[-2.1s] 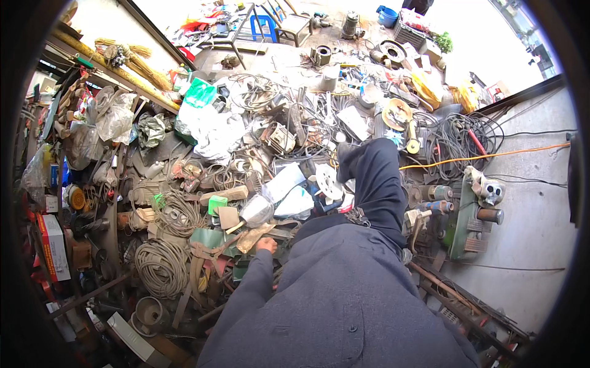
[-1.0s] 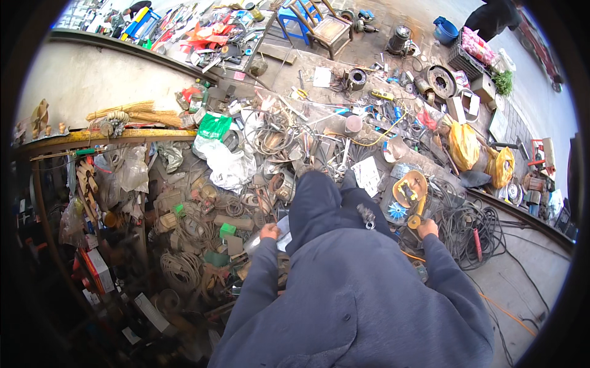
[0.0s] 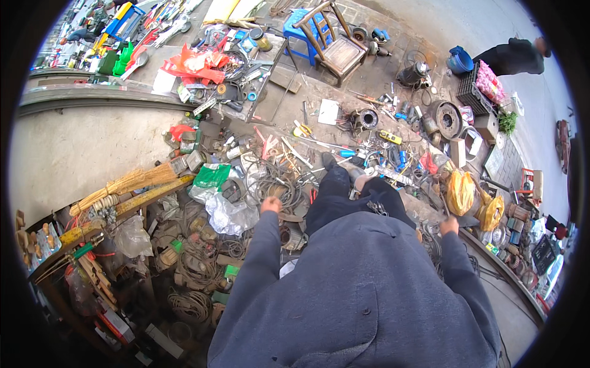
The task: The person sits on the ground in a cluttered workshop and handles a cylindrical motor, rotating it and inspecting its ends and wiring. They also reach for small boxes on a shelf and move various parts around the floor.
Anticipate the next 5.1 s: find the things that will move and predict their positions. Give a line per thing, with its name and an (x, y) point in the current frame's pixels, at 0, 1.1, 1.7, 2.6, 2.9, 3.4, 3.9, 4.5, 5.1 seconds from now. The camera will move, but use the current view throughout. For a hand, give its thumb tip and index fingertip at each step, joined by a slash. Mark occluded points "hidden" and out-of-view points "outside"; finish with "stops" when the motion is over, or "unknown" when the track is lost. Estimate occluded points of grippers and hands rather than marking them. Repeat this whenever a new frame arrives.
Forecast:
left hand: (277, 199)/(276, 197) (278, 176)/(277, 177) (284, 78)/(284, 81) (361, 30)/(360, 30) (407, 39)/(405, 39) (422, 64)/(421, 67) (424, 69)/(426, 73) stops
right hand: (443, 220)/(446, 220) (407, 148)/(410, 149) (392, 130)/(397, 134) (413, 119)/(415, 125) (416, 90)/(418, 95) (413, 68)/(427, 80) (424, 74)/(429, 80) stops

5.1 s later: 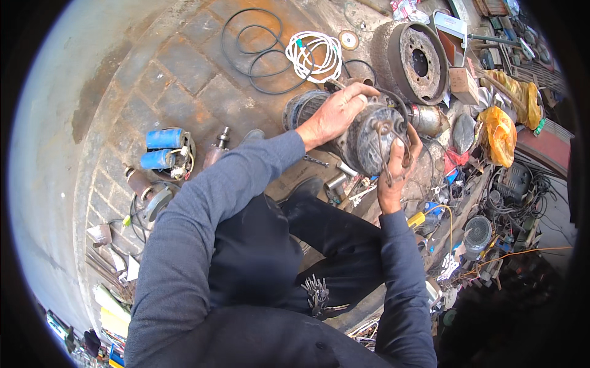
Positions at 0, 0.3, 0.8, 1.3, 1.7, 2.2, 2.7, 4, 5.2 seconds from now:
dark ribbed cylindrical pump motor body: (330, 122) (330, 119) (325, 113) (323, 115) (322, 116) (321, 115) (320, 112) (321, 104) (342, 128)
round metal motor end cover with handle: (380, 140) (376, 138) (376, 142) (379, 142) (384, 146) (384, 145) (379, 140) (425, 152) (404, 150)
black cylindrical capacitor: hidden hidden hidden hidden hidden hidden hidden (372, 143) (342, 91)
left hand: (364, 101)/(377, 96) (358, 98)/(376, 95) (345, 169)/(362, 101) (343, 172)/(363, 101) (343, 173)/(363, 100) (340, 174)/(363, 98) (341, 174)/(363, 101) (361, 165)/(372, 120) (317, 70)/(347, 83)
right hand: (397, 142)/(407, 125) (399, 151)/(411, 135) (411, 158)/(421, 148) (416, 156)/(427, 153) (408, 166)/(432, 161) (422, 167)/(435, 157) (414, 158)/(431, 151) (427, 148)/(433, 135) (423, 162)/(411, 148)

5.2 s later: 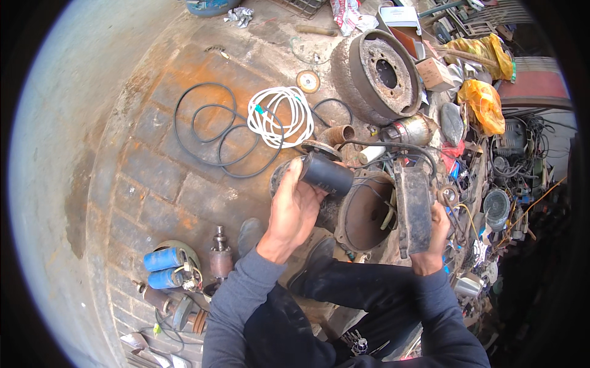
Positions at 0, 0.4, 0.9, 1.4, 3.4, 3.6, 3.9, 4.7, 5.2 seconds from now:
dark ribbed cylindrical pump motor body: (339, 204) (333, 205) (325, 205) (325, 203) (322, 195) stops
round metal motor end cover with handle: (413, 209) (394, 217) (383, 216) (385, 216) (390, 220) stops
black cylindrical capacitor: (327, 174) (323, 171) (332, 182) (332, 189) hidden hidden hidden (269, 121) (269, 121)
left hand: (291, 159)/(330, 159) (287, 161)/(321, 161) (290, 178)/(323, 169) (315, 209)/(336, 170) (428, 348)/(439, 327) (423, 322)/(430, 291) (405, 289)/(405, 278) (437, 300)/(435, 283) (426, 300)/(426, 284)
right hand: (432, 201)/(417, 192) (424, 204)/(420, 182) (414, 204)/(413, 180) (412, 203)/(410, 178) (457, 305)/(459, 293) (451, 325)/(440, 300) (431, 300)/(423, 278) (429, 248)/(412, 250) (401, 250)/(391, 248)

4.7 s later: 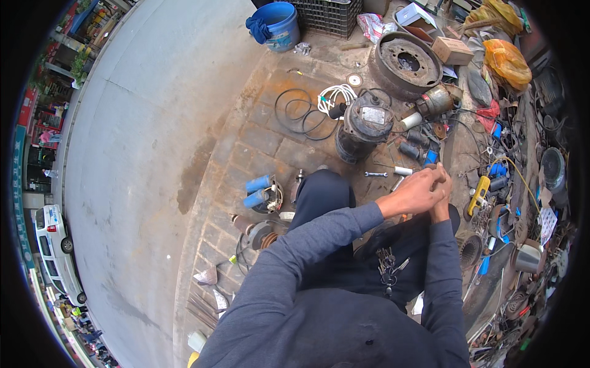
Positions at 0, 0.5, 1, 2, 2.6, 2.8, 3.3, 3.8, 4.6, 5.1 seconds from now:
left hand: (440, 190)/(440, 180) (415, 173)/(417, 166) (404, 178)/(403, 171) (395, 198)/(391, 198) unknown
right hand: (440, 163)/(428, 168) (423, 174)/(416, 174) (420, 172)/(414, 172) (396, 192)/(388, 200) (517, 302)/(500, 303) outside outside outside unknown

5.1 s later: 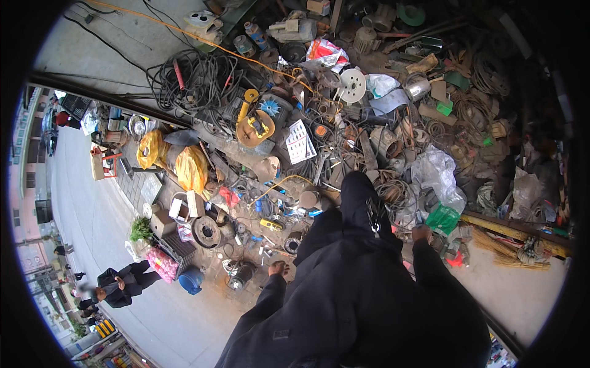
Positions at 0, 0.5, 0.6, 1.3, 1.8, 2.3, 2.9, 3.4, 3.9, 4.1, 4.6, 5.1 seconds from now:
left hand: (283, 261)/(285, 261) (285, 247)/(285, 248) (275, 235)/(277, 235) (268, 99)/(269, 104) (260, 57)/(255, 61) outside outside outside outside outside outside outside
right hand: (416, 228)/(419, 229) (413, 191)/(418, 191) (408, 182)/(413, 183) (431, 129)/(437, 132) (435, 160)/(437, 171) (412, 65)/(417, 68) (429, 77)/(433, 80) (453, 51)/(459, 55) (442, 49)/(447, 53) (432, 30)/(436, 33) (431, 18)/(435, 22) (440, 11)/(443, 12)

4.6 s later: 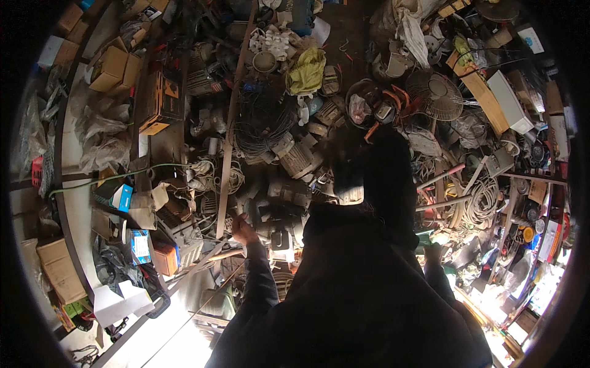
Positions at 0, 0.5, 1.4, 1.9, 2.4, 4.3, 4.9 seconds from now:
left hand: (240, 219)/(244, 215) (250, 232)/(244, 231) (261, 92)/(262, 96) (314, 39)/(308, 44) (345, 52)/(345, 57) (366, 38)/(366, 45) unknown
right hand: (425, 246)/(429, 245) (428, 149)/(433, 150) (408, 106)/(412, 113) (390, 30)/(398, 33) outside outside outside

